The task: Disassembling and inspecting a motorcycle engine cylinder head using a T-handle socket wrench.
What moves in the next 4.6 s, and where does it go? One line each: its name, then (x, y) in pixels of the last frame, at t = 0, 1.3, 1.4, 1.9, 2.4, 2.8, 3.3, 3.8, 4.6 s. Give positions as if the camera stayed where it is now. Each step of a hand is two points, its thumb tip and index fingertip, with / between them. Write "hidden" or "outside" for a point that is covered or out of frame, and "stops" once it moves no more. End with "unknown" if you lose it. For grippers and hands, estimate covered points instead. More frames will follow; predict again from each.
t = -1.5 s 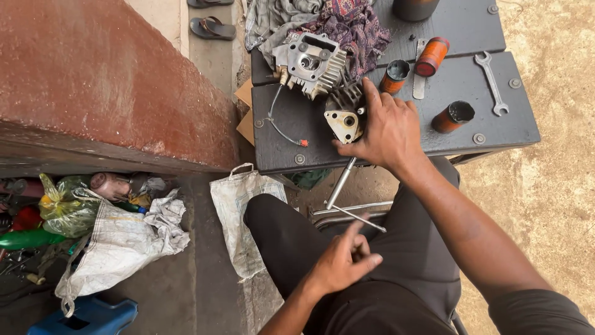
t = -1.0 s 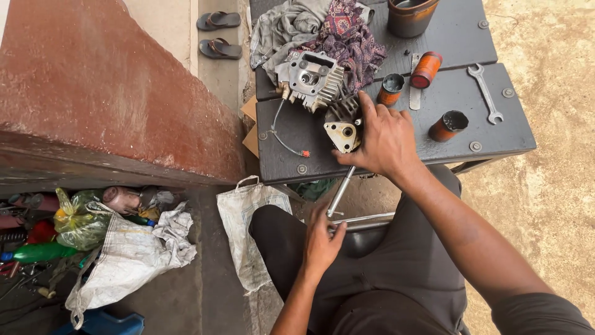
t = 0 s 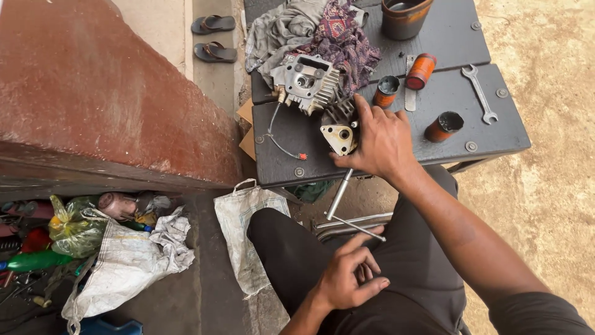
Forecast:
left hand: (378, 278)/(363, 270) (331, 232)/(315, 207) (328, 234)/(320, 229) (367, 274)/(351, 264) (325, 251)/(334, 239) (315, 248)/(324, 244) (368, 282)/(360, 272) (341, 256)/(334, 249) (322, 240)/(317, 240)

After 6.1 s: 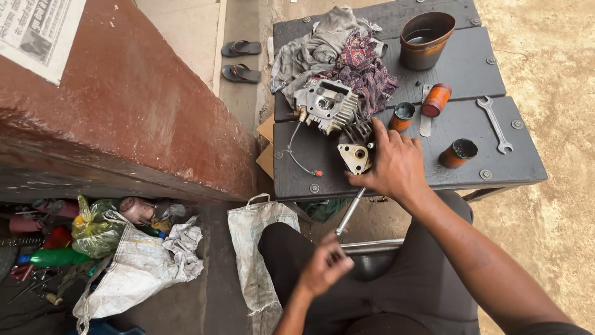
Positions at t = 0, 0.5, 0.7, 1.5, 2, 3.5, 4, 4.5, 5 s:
left hand: (335, 253)/(336, 253) (356, 288)/(349, 284) (335, 250)/(327, 254) (326, 252)/(333, 252) (342, 256)/(340, 248) (340, 259)/(331, 250) (356, 269)/(343, 262) (353, 269)/(345, 268) (350, 261)/(340, 259)

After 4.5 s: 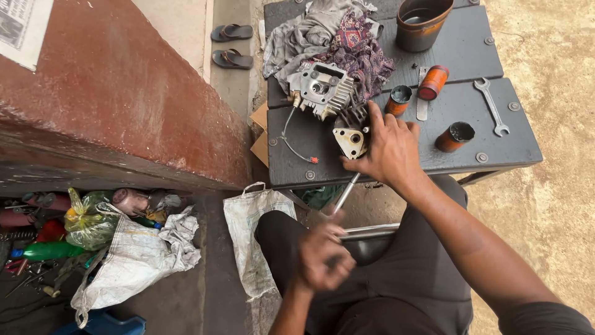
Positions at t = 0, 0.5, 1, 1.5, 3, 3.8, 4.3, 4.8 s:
left hand: (352, 259)/(344, 257) (349, 251)/(338, 249) (372, 275)/(360, 267) (336, 239)/(330, 240) (342, 240)/(334, 234) (365, 279)/(354, 266) (342, 246)/(337, 244) (353, 257)/(343, 254)

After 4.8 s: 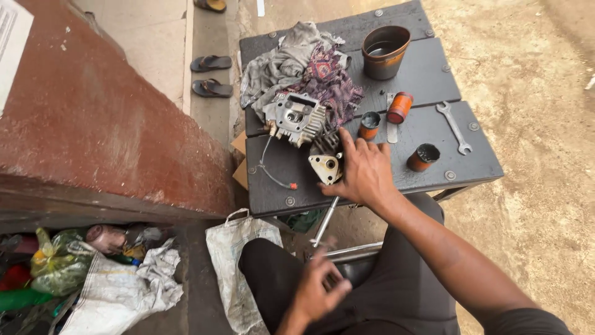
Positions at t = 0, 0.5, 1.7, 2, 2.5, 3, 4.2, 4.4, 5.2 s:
left hand: (339, 279)/(329, 276) (342, 280)/(332, 278) (317, 258)/(313, 254) (331, 269)/(325, 253) (344, 278)/(330, 278) (349, 295)/(338, 284) (332, 270)/(323, 258) (341, 288)/(332, 271) (317, 262)/(312, 262)

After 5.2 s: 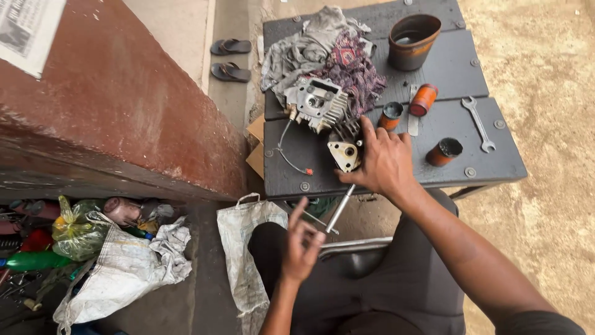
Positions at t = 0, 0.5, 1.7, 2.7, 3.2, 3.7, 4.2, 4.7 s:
T-handle socket wrench: (338, 211) (337, 210) (337, 208) (336, 204) (337, 206) (336, 197) (336, 203) (331, 197)
dark finned cylinder head with triangular plate: (347, 146) (344, 145) (342, 143) (343, 139) (344, 142) (343, 133) (342, 137) (338, 135)
left hand: (327, 249)/(322, 249) (362, 286)/(348, 276) (341, 261)/(335, 252) (353, 282)/(345, 273) (338, 245)/(330, 244) (347, 277)/(337, 263) (340, 249)/(327, 249) (352, 265)/(343, 260)
right hand: (338, 176)/(367, 113) (339, 176)/(365, 112) (336, 174)/(363, 110) (338, 176)/(363, 113) (337, 171)/(366, 108) (337, 170)/(363, 109) (336, 167)/(360, 105) (329, 169)/(359, 103)

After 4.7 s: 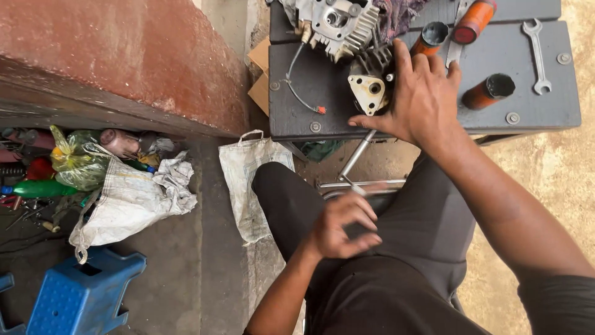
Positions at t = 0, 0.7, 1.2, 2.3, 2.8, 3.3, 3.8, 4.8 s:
T-handle socket wrench: (355, 158) (358, 161) (359, 165) (358, 171) (363, 173) (364, 174) (364, 173) (358, 171)
dark finned cylinder head with triangular plate: (371, 83) (376, 85) (377, 89) (380, 96) (386, 96) (384, 101) (389, 99) (382, 99)
left hand: (371, 235)/(361, 227) (353, 223)/(348, 219) (354, 219)/(347, 213) (359, 189)/(362, 179) (368, 174)/(362, 159) (353, 182)/(359, 179) (349, 170)/(367, 179) (346, 173)/(365, 183)
right hand: (355, 125)/(405, 41) (365, 125)/(408, 45) (366, 129)/(409, 48) (367, 131)/(408, 52) (372, 133)/(412, 56) (374, 133)/(414, 57) (372, 136)/(413, 61) (368, 131)/(409, 59)

